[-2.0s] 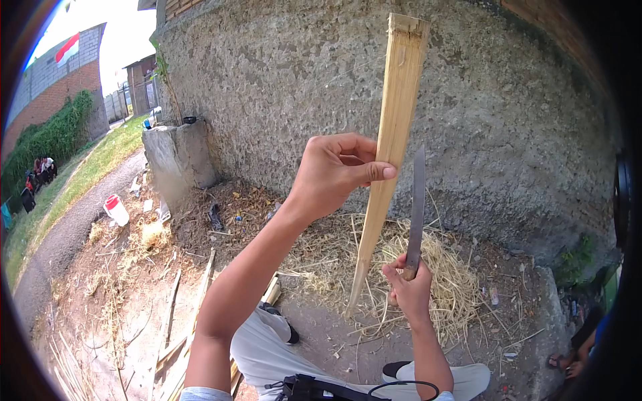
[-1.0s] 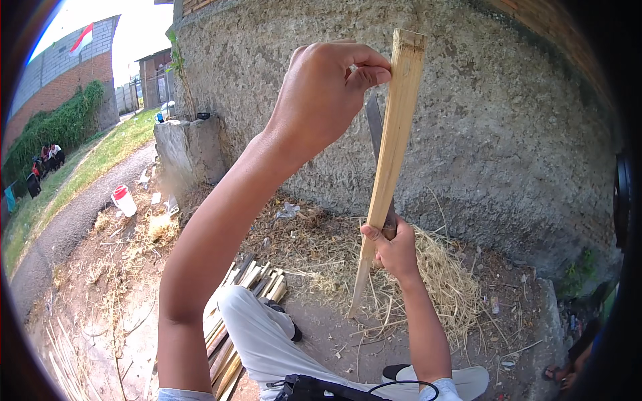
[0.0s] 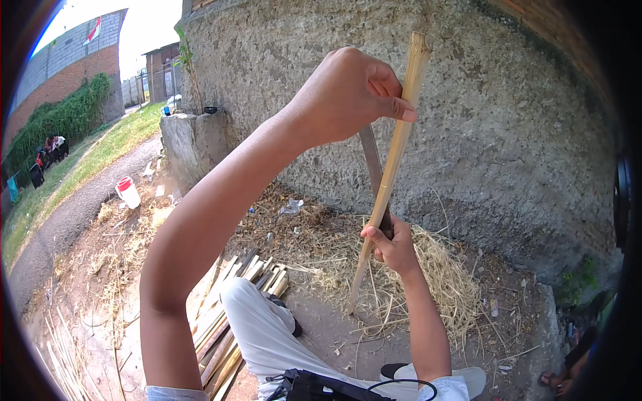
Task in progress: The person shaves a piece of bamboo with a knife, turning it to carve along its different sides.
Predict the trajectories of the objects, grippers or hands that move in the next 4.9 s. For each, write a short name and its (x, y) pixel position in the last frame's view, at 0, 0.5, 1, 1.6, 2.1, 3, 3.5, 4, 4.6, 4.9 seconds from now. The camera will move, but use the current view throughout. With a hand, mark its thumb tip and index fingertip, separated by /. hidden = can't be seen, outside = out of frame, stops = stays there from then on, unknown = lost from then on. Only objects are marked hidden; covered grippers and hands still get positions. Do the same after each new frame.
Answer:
long split bamboo slat: (387, 180) (391, 190) (375, 191) (380, 186) (382, 181) (399, 191) (429, 201) (427, 199) (305, 212) (294, 216)
long knife with wooden handle: (375, 175) (381, 184) (387, 206) (392, 208) (395, 200) (395, 166) (419, 188) (405, 179) (391, 319) (378, 312)
left hand: (417, 119)/(395, 104) (416, 112)/(401, 107) (371, 192)/(363, 180) (349, 170)/(351, 176) (254, 138)/(258, 144) (312, 66)/(312, 66) (319, 237)/(321, 212) (389, 276)/(385, 267) (319, 231)/(320, 228) (311, 233)/(311, 228)
right hand: (368, 228)/(368, 229) (372, 232)/(371, 234) (353, 231)/(365, 234) (358, 231)/(369, 234) (361, 228)/(372, 232) (372, 232)/(381, 233) (395, 240)/(399, 238) (399, 231)/(406, 229) (381, 328)/(382, 332) (370, 328)/(370, 332)

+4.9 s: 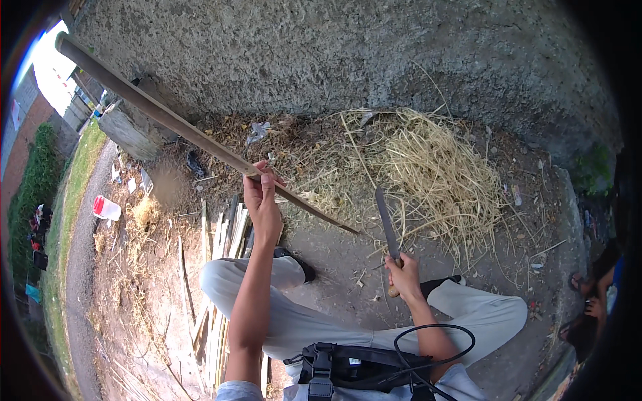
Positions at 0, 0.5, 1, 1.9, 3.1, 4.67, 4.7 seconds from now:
long split bamboo slat: (236, 162) (240, 172) (264, 156) (259, 161) (269, 128) (282, 133) (282, 133)
long knife with wooden handle: (390, 236) (360, 247) (361, 240) (362, 249) (340, 207) (349, 217) (350, 217)
left hand: (266, 175)/(266, 166) (278, 175)/(275, 179) (297, 184)/(278, 154) (293, 175)/(293, 169) (275, 145)/(307, 160) (290, 146)/(316, 163) (291, 146)/(316, 163)
right hand: (386, 258)/(387, 263) (364, 269)/(366, 276) (365, 265)/(366, 271) (367, 265)/(367, 269) (353, 233)/(345, 234) (361, 237)/(351, 242) (363, 236)/(351, 241)

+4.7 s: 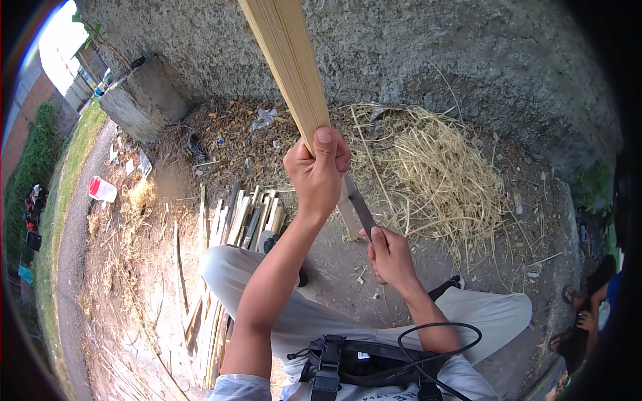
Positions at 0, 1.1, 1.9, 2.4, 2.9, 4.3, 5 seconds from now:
long split bamboo slat: (310, 115) (299, 121) (314, 130) (319, 151) (295, 144) (277, 141) (271, 135)
long knife with wooden handle: (362, 212) (356, 214) (362, 219) (354, 203) (352, 222) (363, 251) (349, 220)
left hand: (321, 130)/(341, 152) (312, 135)/(332, 153) (328, 154)/(349, 170) (328, 176)/(347, 179) (295, 148)/(324, 166) (271, 138)/(305, 155) (277, 143)/(302, 153)
right hand: (375, 232)/(362, 237) (365, 239)/(360, 245) (365, 240)/(356, 245) (362, 242)/(354, 247) (355, 253)/(350, 258) (365, 267)/(364, 279) (355, 247)/(354, 253)

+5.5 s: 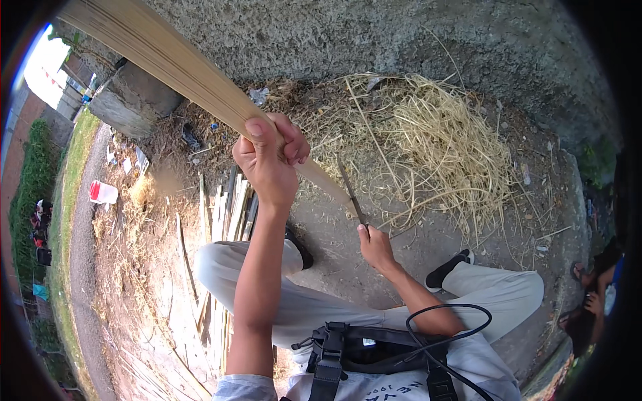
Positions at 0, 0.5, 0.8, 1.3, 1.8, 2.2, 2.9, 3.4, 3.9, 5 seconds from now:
long split bamboo slat: (247, 118) (269, 106) (255, 115) (268, 117) (270, 113) (276, 116) (270, 109) (265, 100) (251, 138) (265, 163)
long knife with wooden handle: (355, 204) (369, 208) (359, 193) (363, 221) (364, 212) (365, 218) (372, 241) (364, 199) (355, 204) (341, 183)
left hand: (244, 124)/(287, 133) (255, 115)/(288, 94) (236, 114)/(257, 108) (266, 118)/(296, 121) (270, 120)/(300, 123) (269, 119)/(303, 127) (261, 114)/(295, 118) (277, 120)/(294, 104) (256, 142)/(289, 146) (316, 145)/(306, 183)
right hand: (361, 228)/(364, 236) (369, 227)/(372, 238) (370, 217)/(362, 224) (370, 230)/(365, 238) (361, 236)/(366, 243) (361, 240)/(366, 245) (369, 258)/(374, 267) (358, 222)/(360, 227) (360, 225)/(357, 244) (356, 221)/(356, 237)

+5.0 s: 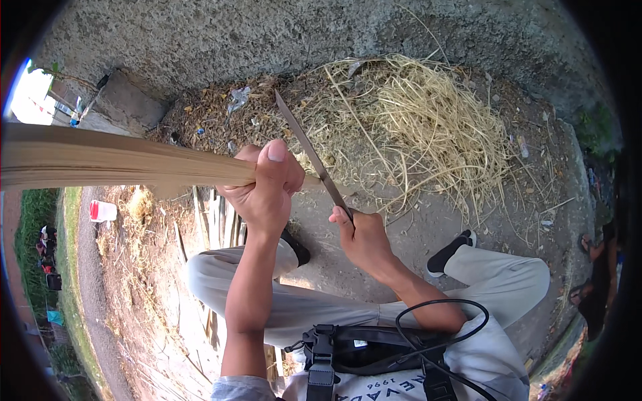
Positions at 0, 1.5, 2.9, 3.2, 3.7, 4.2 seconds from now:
long split bamboo slat: (221, 170) (236, 172) (221, 180) (225, 171) (210, 162) (213, 163)
long knife with wooden handle: (323, 175) (342, 180) (333, 184) (349, 193) (342, 191) (343, 190)
left hand: (269, 144)/(268, 184) (297, 155)/(287, 183) (258, 161)/(250, 189) (263, 148)/(249, 182) (237, 136)/(233, 173) (244, 136)/(237, 175)

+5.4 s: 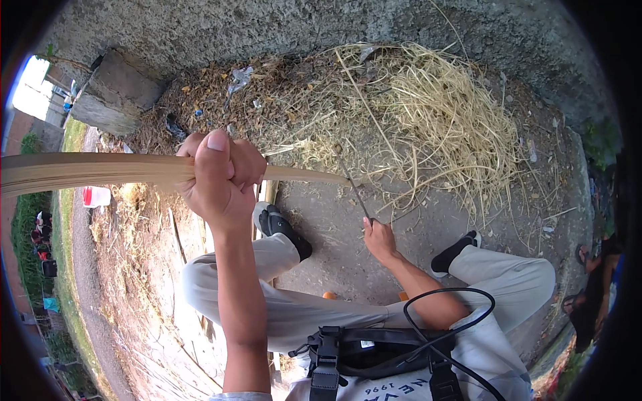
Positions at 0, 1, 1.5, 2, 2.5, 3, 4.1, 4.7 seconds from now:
long split bamboo slat: (186, 170) (188, 166) (178, 169) (163, 267) (145, 248) (174, 183) (195, 176) (192, 177)
long knife with wooden handle: (359, 198) (362, 201) (373, 209) (373, 194) (353, 197) (362, 178) (345, 203) (347, 203)
left hand: (212, 131)/(213, 174) (215, 130)/(217, 173) (211, 133)/(214, 175) (122, 353)/(135, 320) (165, 268)/(170, 247) (165, 171)/(143, 155) (132, 180)/(186, 148) (127, 185)/(181, 151)
right hand: (366, 223)/(371, 231) (367, 219)/(372, 227) (373, 222)/(377, 233) (374, 212)/(378, 225) (357, 217)/(366, 229) (370, 198)/(367, 207) (354, 231)/(355, 231) (363, 231)/(364, 232)

